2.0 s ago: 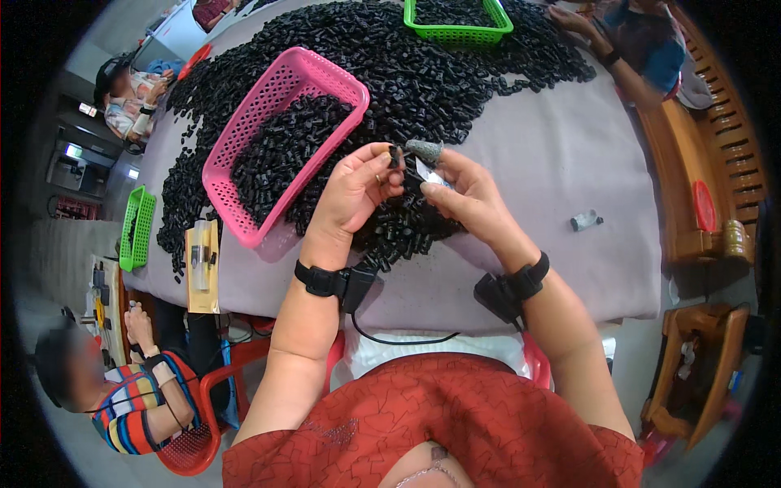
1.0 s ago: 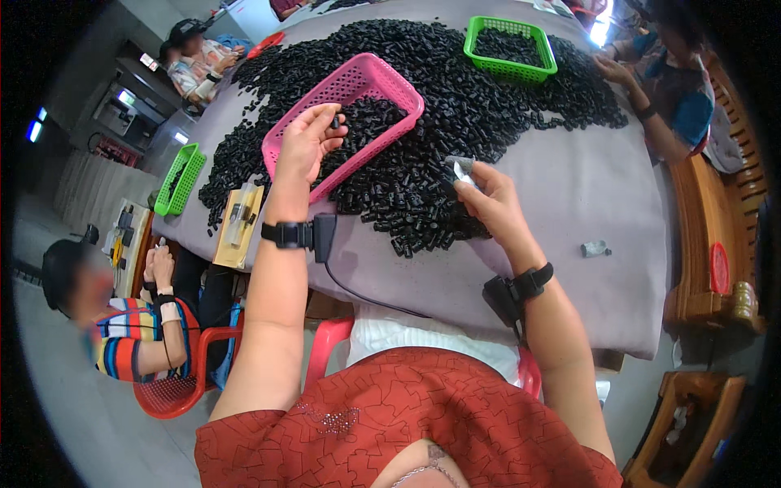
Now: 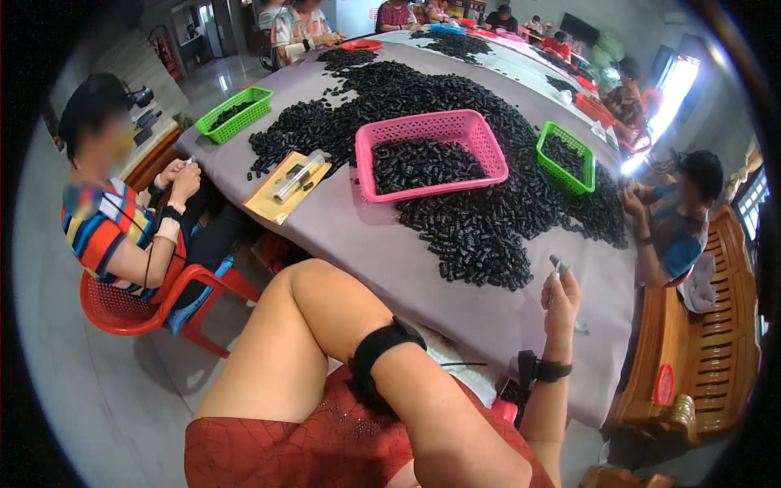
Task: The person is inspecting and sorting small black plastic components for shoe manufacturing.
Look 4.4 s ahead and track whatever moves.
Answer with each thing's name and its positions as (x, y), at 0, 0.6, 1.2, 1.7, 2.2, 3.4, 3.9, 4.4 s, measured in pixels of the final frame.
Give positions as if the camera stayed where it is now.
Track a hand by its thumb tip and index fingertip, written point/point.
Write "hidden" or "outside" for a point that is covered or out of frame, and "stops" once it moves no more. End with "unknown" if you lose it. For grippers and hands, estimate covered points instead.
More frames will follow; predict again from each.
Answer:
small trimming knife: (560, 272) (555, 287) (552, 287) (551, 289) (551, 291) (520, 273) (518, 243) (514, 247)
left hand: (503, 447)/(527, 428) outside outside outside/(618, 482) (584, 449)/(601, 431) (473, 275)/(478, 267) (488, 245)/(497, 243) (499, 238)/(505, 238)
right hand: (557, 276)/(556, 263) (553, 285)/(550, 289) (549, 286)/(545, 285) (545, 283)/(544, 289) (546, 290)/(544, 290) (514, 277)/(516, 270) (512, 245)/(509, 238) (515, 250)/(512, 237)

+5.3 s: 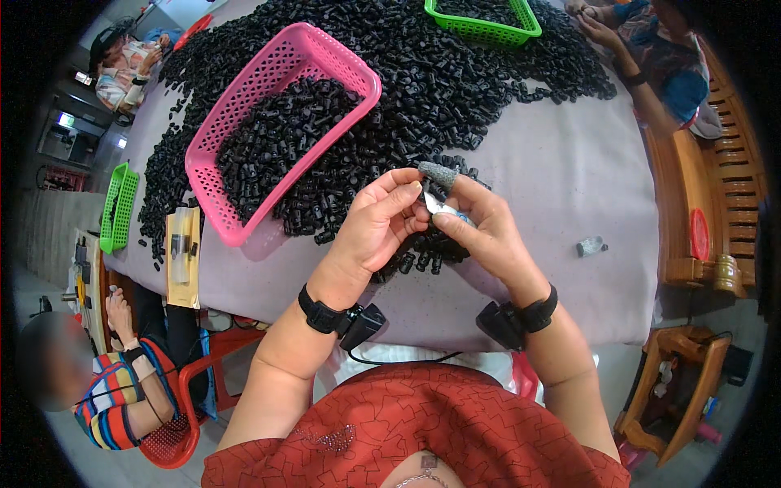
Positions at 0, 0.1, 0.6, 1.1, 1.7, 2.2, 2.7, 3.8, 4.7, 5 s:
small trimming knife: (443, 210) (438, 214) (439, 215) (450, 197) (459, 189) (460, 188) (456, 190) (442, 213) (446, 211) (443, 218)
small black plastic component: (425, 192) (424, 191) (425, 194) (425, 192) (406, 185) (415, 180) (413, 186) (424, 201) stops
left hand: (410, 184)/(420, 175) (413, 183)/(421, 173) (412, 185)/(423, 171) (416, 185)/(430, 168) (395, 173)/(408, 166) (403, 178)/(416, 160) (404, 178)/(417, 164) (414, 188)/(427, 171) (416, 191)/(431, 167) (416, 190)/(429, 164)
right hand: (436, 218)/(431, 181) (435, 221)/(427, 181) (439, 224)/(426, 183) (448, 204)/(435, 187) (456, 193)/(443, 178) (457, 190)/(444, 176) (452, 196)/(443, 175) (441, 220)/(425, 188) stops

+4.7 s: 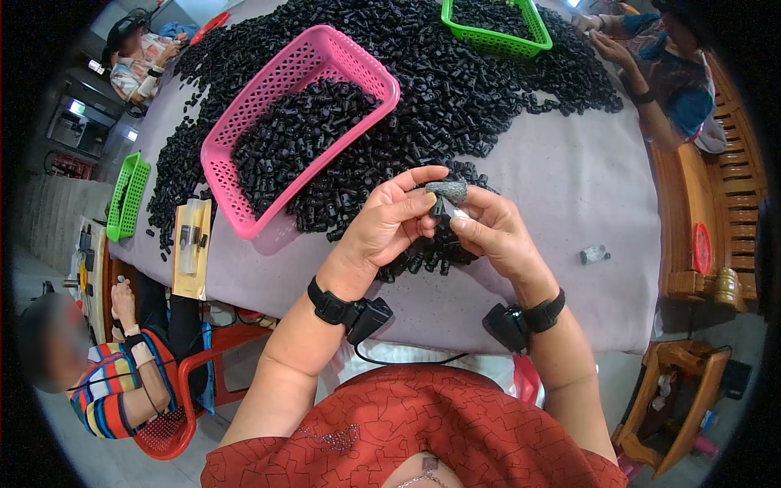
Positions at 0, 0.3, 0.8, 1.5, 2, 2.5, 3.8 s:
left hand: (430, 193)/(444, 171) (430, 192)/(443, 168) (429, 195)/(447, 170) (431, 196)/(448, 170) (433, 195)/(448, 169) (432, 189)/(444, 165) (412, 200)/(409, 187)

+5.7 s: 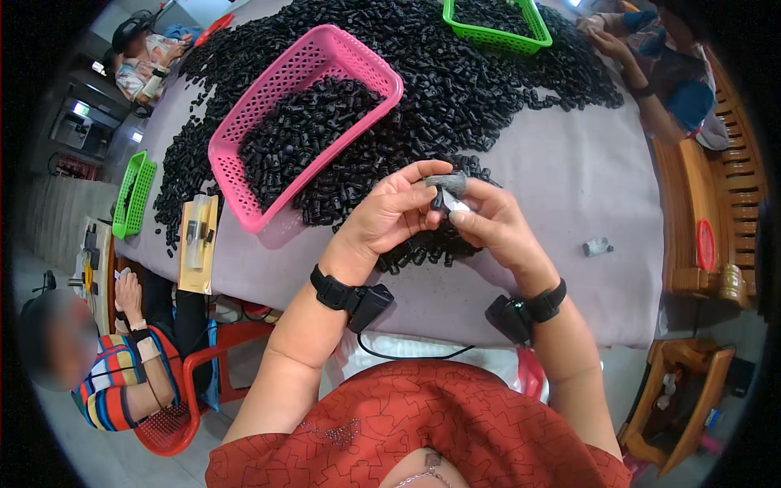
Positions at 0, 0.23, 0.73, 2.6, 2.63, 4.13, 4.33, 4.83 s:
small black plastic component: hidden hidden hidden hidden hidden (411, 168) (426, 174) (434, 190)
left hand: (429, 185)/(447, 165) (427, 183)/(445, 164) (431, 186)/(444, 164) (432, 185)/(450, 161) (432, 186)/(450, 162) (408, 175)/(410, 164) (417, 172)/(424, 162) (427, 181)/(435, 167)
right hand: (452, 217)/(437, 190) (451, 217)/(438, 189) (452, 213)/(438, 187) (453, 218)/(438, 190) (452, 218)/(438, 190) (456, 202)/(443, 180) (455, 208)/(447, 168) (447, 216)/(437, 181)

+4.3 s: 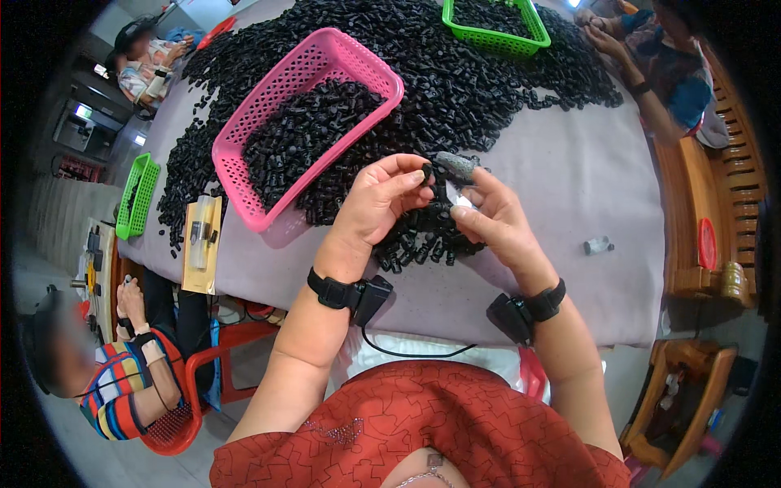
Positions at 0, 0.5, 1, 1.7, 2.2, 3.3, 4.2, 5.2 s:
small trimming knife: (460, 200) (451, 205) (451, 206) (456, 204) (460, 203) (466, 188) (451, 208) (476, 184)
small black plastic component: (426, 174) (433, 191) (435, 195) (439, 196) (440, 198) (421, 175) (434, 194) (363, 134)
left hand: (417, 173)/(423, 163) (427, 181)/(434, 167) (428, 183)/(436, 171) (428, 185)/(443, 171) (428, 190)/(447, 175) (412, 170)/(421, 162) (427, 183)/(439, 169) (360, 144)/(357, 132)
right hand: (454, 208)/(446, 169) (446, 216)/(436, 182) (450, 214)/(436, 185) (451, 215)/(438, 183) (451, 212)/(440, 185) (459, 194)/(449, 178) (446, 217)/(434, 178) (468, 188)/(456, 171)

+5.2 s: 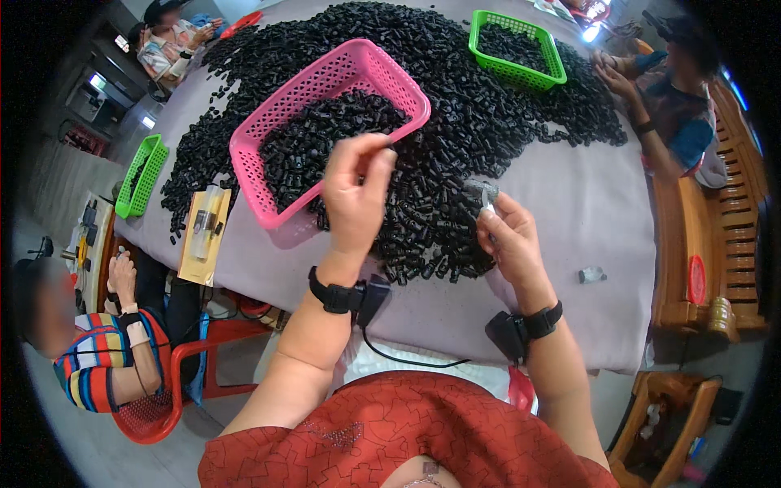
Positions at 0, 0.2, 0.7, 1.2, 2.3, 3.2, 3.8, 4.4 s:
small trimming knife: (488, 207) (491, 205) (487, 204) (480, 209) (463, 227) stops
small black plastic component: hidden hidden (430, 208) (428, 218) (450, 215) stops
left hand: (387, 155)/(386, 144) (372, 147)/(372, 134) (429, 212)/(429, 201) (424, 221)/(425, 211) (446, 201)/(454, 189) stops
right hand: (481, 210)/(471, 194) (486, 206)/(476, 191) (484, 206)/(476, 201) (474, 217)/(468, 194) (459, 233)/(451, 201) stops

